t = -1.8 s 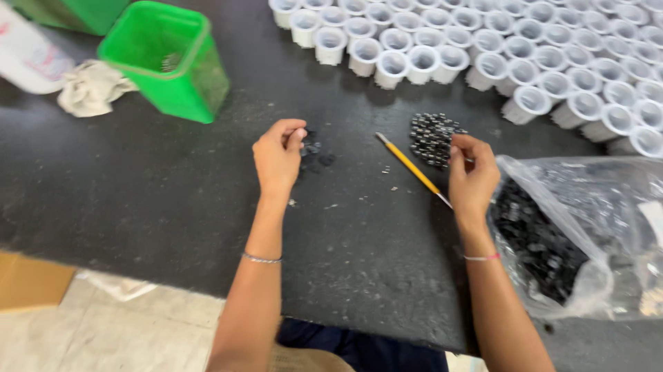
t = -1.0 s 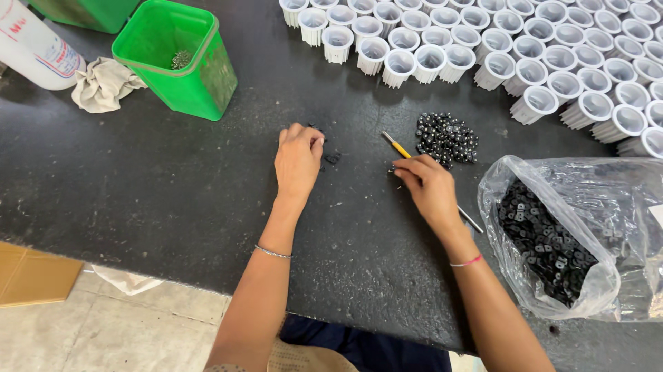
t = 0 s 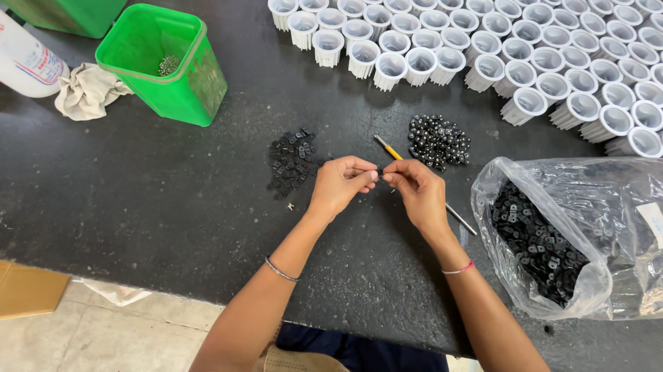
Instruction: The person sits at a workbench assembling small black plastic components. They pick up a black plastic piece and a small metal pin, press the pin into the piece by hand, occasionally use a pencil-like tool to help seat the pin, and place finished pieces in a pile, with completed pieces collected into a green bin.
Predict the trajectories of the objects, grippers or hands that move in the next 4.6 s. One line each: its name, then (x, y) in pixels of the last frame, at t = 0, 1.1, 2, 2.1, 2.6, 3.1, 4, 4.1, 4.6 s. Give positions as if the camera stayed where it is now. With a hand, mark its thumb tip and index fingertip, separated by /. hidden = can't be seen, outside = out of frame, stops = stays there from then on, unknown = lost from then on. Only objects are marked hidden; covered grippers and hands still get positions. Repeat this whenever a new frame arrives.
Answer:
pile of black plastic pieces: (292, 161) (292, 161) (292, 161) (292, 161) (292, 161) (292, 161) (306, 155) hidden hidden
left hand: (373, 173)/(374, 169) (384, 183)/(385, 180) (371, 169)/(373, 161) (374, 172)/(374, 166) (383, 180)/(381, 174) (387, 186)/(385, 181) (303, 127)/(294, 116) (336, 140)/(317, 119) (320, 136)/(311, 129)
right hand: (390, 175)/(390, 170) (393, 176)/(391, 174) (390, 179)/(392, 175) (390, 176)/(394, 171) (391, 173)/(397, 169) (393, 178)/(393, 177) (408, 168)/(412, 156) (408, 167)/(407, 156) (409, 158)/(408, 148)

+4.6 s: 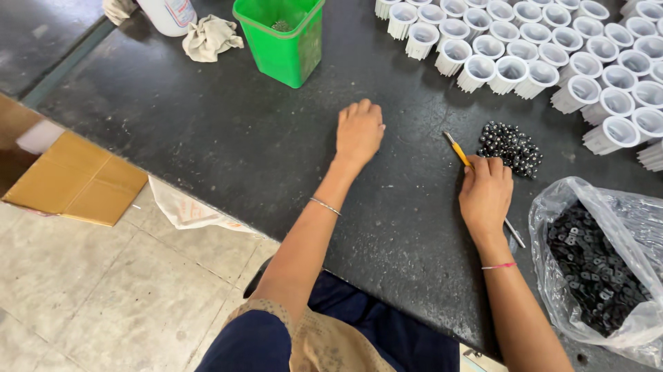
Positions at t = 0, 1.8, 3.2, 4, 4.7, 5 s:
clear plastic bag of black pieces: (601, 263) (648, 277) outside outside (606, 260) (606, 260)
left hand: (385, 127)/(379, 118) (327, 107)/(326, 97) (535, 202)/(561, 213) (519, 174)/(569, 156) outside (300, 27)/(303, 24)
right hand: (468, 168)/(470, 157) (501, 268)/(516, 268) (536, 284)/(541, 282) (535, 294)/(540, 280) (378, 222)/(373, 213) (382, 212)/(376, 201)

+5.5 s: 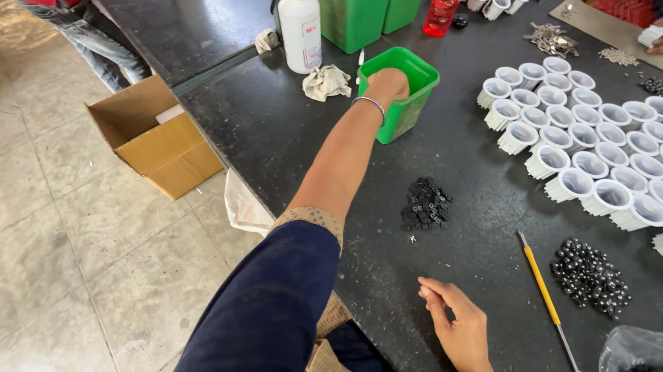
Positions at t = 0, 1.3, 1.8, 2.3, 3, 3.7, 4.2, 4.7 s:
handful of small metal pins: hidden hidden (388, 85) (417, 148) (455, 233) (468, 264) hidden hidden
pile of black plastic pieces: (426, 205) (426, 205) (426, 205) (426, 205) (426, 205) (426, 205) (436, 218) (424, 214)
left hand: (390, 102)/(395, 108) (399, 103)/(390, 103) (424, 56)/(407, 74) (418, 29)/(402, 55) (471, 197)/(460, 219) (481, 230)/(496, 242) (432, 183)/(446, 195) (426, 193)/(418, 178)
right hand: (426, 292)/(424, 278) (418, 296)/(415, 284) (444, 287)/(442, 273) (447, 283)/(446, 272) (522, 277)/(521, 270) (461, 272)/(502, 260) (438, 245)/(468, 223) (455, 274)/(458, 266)

